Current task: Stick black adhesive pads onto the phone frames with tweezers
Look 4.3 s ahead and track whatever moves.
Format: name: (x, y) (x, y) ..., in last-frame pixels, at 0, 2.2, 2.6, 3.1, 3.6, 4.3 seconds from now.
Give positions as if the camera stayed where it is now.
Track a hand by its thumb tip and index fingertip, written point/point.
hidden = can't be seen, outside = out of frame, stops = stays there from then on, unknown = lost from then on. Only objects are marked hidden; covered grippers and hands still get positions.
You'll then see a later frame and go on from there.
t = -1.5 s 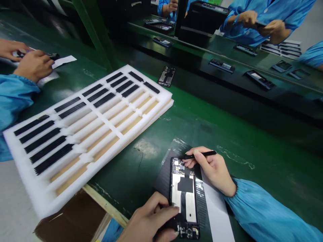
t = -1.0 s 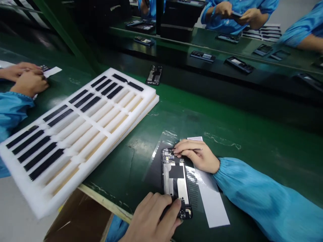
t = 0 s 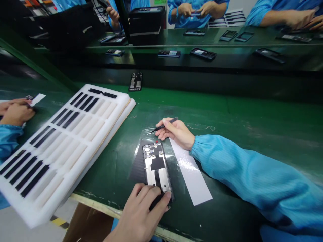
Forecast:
black tweezers: (165, 125) hidden hidden hidden (174, 119) (150, 128)
stack of black plastic parts: (35, 180) (35, 180) (36, 181) (38, 181) (113, 155) (134, 160)
left hand: (161, 202)/(170, 194) (39, 185)/(32, 180) (45, 182)/(39, 178) (44, 182)/(47, 182) (114, 155)/(129, 150) (133, 163)/(141, 143)

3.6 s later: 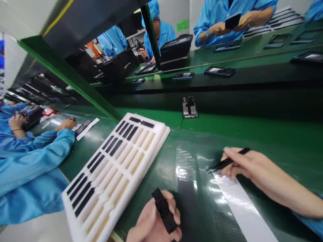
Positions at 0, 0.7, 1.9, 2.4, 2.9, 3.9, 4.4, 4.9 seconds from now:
black tweezers: (230, 160) (194, 165) (213, 188) (217, 192) (257, 188) (255, 101) (260, 115) (268, 138)
phone frame with silver plate: (190, 107) (190, 107) (190, 107) (190, 107) (190, 107) (190, 107) (238, 110) (257, 180)
stack of black plastic parts: (165, 210) (177, 205) (178, 219) (180, 220) (176, 209) (189, 203) (194, 201) (199, 181)
left hand: (164, 209)/(176, 197) (173, 204)/(183, 180) (167, 193)/(191, 190) (176, 197)/(195, 193) (174, 190)/(183, 184) (197, 219)/(219, 188) (180, 210)/(195, 189) (176, 183)/(190, 165)
right hand: (223, 148)/(222, 163) (187, 164)/(187, 171) (201, 184)/(192, 197) (205, 190)/(193, 196) (234, 177)/(221, 177) (242, 106)/(244, 111) (241, 108)/(255, 118) (253, 119)/(250, 142)

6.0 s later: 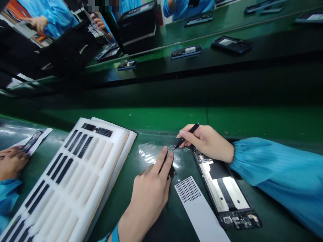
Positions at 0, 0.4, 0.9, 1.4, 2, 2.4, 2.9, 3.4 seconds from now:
black tweezers: (187, 136) (194, 158) (195, 168) (200, 172) (214, 186) (219, 198) (219, 197) (211, 190)
stack of black plastic parts: (171, 172) (160, 190) (162, 196) (163, 198) outside hidden hidden hidden
left hand: (165, 172)/(170, 155) (156, 171)/(171, 189) (157, 177)/(172, 187) (165, 199)/(176, 183) outside/(186, 213) (168, 230)/(188, 205) (162, 239)/(189, 204) (169, 239)/(189, 203)
right hand: (177, 132)/(178, 139) (184, 150)/(179, 171) (185, 165)/(181, 183) (191, 169)/(190, 189) (206, 180)/(203, 190) (211, 201)/(200, 201) (212, 199)/(202, 201) (202, 194)/(197, 202)

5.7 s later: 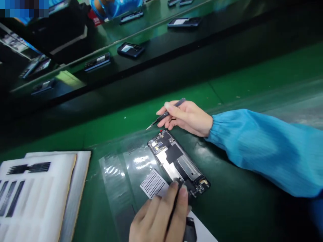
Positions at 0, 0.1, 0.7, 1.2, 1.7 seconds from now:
black tweezers: (167, 113) (166, 113) (165, 113) (164, 115) (185, 128)
stack of black plastic parts: hidden (195, 216) (195, 201) (185, 196) (173, 197)
right hand: (161, 104)/(158, 115) (162, 104)/(159, 115) (160, 103)/(161, 115) (166, 106)/(161, 112) (175, 135)/(183, 140)

